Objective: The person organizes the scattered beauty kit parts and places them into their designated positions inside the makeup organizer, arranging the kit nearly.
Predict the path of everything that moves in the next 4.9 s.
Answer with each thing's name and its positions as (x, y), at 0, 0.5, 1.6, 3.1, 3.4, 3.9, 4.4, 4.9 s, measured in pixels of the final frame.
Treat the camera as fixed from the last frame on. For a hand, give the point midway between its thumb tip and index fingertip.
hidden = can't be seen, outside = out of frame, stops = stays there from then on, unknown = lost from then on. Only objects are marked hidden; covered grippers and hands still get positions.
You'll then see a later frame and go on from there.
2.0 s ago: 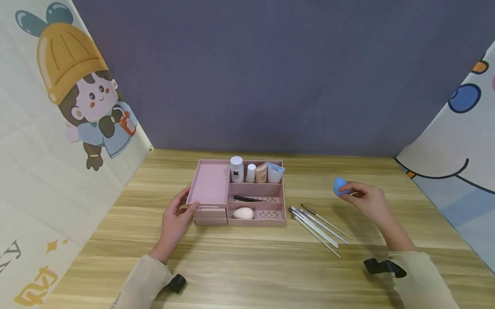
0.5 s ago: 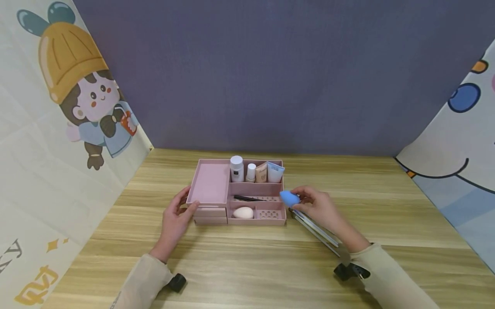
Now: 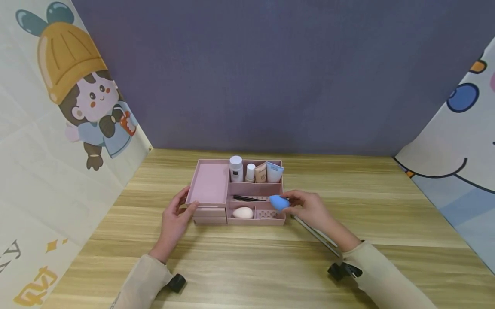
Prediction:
blue makeup sponge: (279, 203) (271, 206) (270, 212) stops
right hand: (285, 205) (276, 209) (275, 207) (307, 223) (306, 230) (307, 231) (306, 230) (306, 223)

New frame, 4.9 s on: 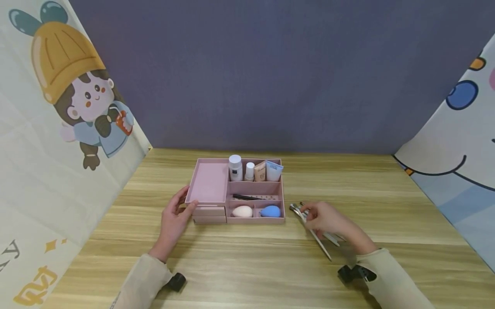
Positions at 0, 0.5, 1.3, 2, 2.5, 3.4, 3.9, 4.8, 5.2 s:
slim white makeup brush with gray bristles: (312, 233) (304, 222) (291, 209) (281, 202) (266, 197) (241, 193) (227, 186) (205, 176) (202, 173)
right hand: (306, 222) (302, 209) (295, 198) (284, 192) (270, 187) (245, 181) (230, 173) (210, 164) (207, 162)

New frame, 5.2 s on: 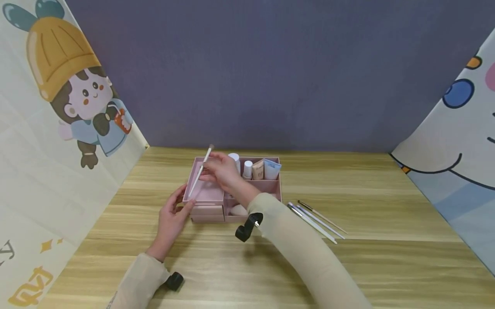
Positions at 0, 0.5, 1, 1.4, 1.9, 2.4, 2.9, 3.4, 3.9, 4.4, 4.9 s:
slim white makeup brush with gray bristles: (200, 171) (198, 174) (192, 179) stops
right hand: (205, 160) (200, 166) (196, 172) (196, 172) (204, 167) (228, 166) (250, 177) (271, 189) (285, 201) (300, 209) (306, 214)

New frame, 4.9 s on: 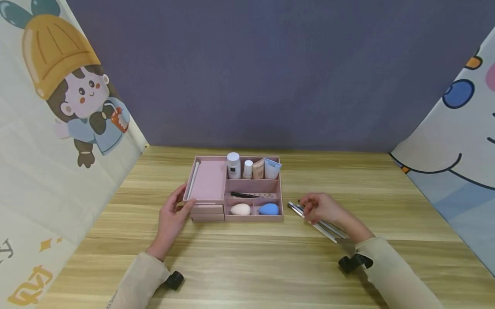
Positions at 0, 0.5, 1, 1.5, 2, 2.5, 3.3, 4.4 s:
white makeup brush with dark brown bristles: (312, 223) (312, 223) (312, 225) (312, 226) (310, 223) (304, 217) (288, 205) (268, 188)
right hand: (304, 213) (308, 219) (309, 223) (307, 223) (306, 217) (301, 210) (291, 197) (272, 180)

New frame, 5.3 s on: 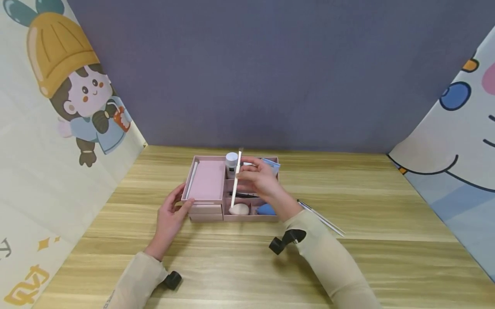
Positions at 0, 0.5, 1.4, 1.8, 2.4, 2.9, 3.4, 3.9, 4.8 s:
white makeup brush with dark brown bristles: (236, 179) (224, 172) (203, 172) (200, 172) (198, 180) stops
right hand: (240, 168) (227, 162) (207, 162) (203, 165) (201, 172) (203, 166) (219, 167) (244, 181) (282, 209)

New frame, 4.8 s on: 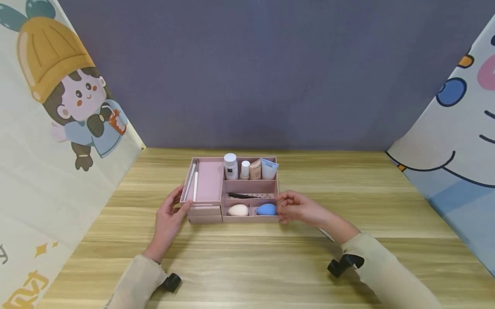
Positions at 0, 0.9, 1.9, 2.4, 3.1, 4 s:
pale blue-white makeup brush with light tip: (313, 223) (313, 223) (310, 226) (311, 225) (306, 214) (295, 207)
right hand: (280, 207) (311, 217) (309, 223) (308, 222) (306, 210) (296, 202)

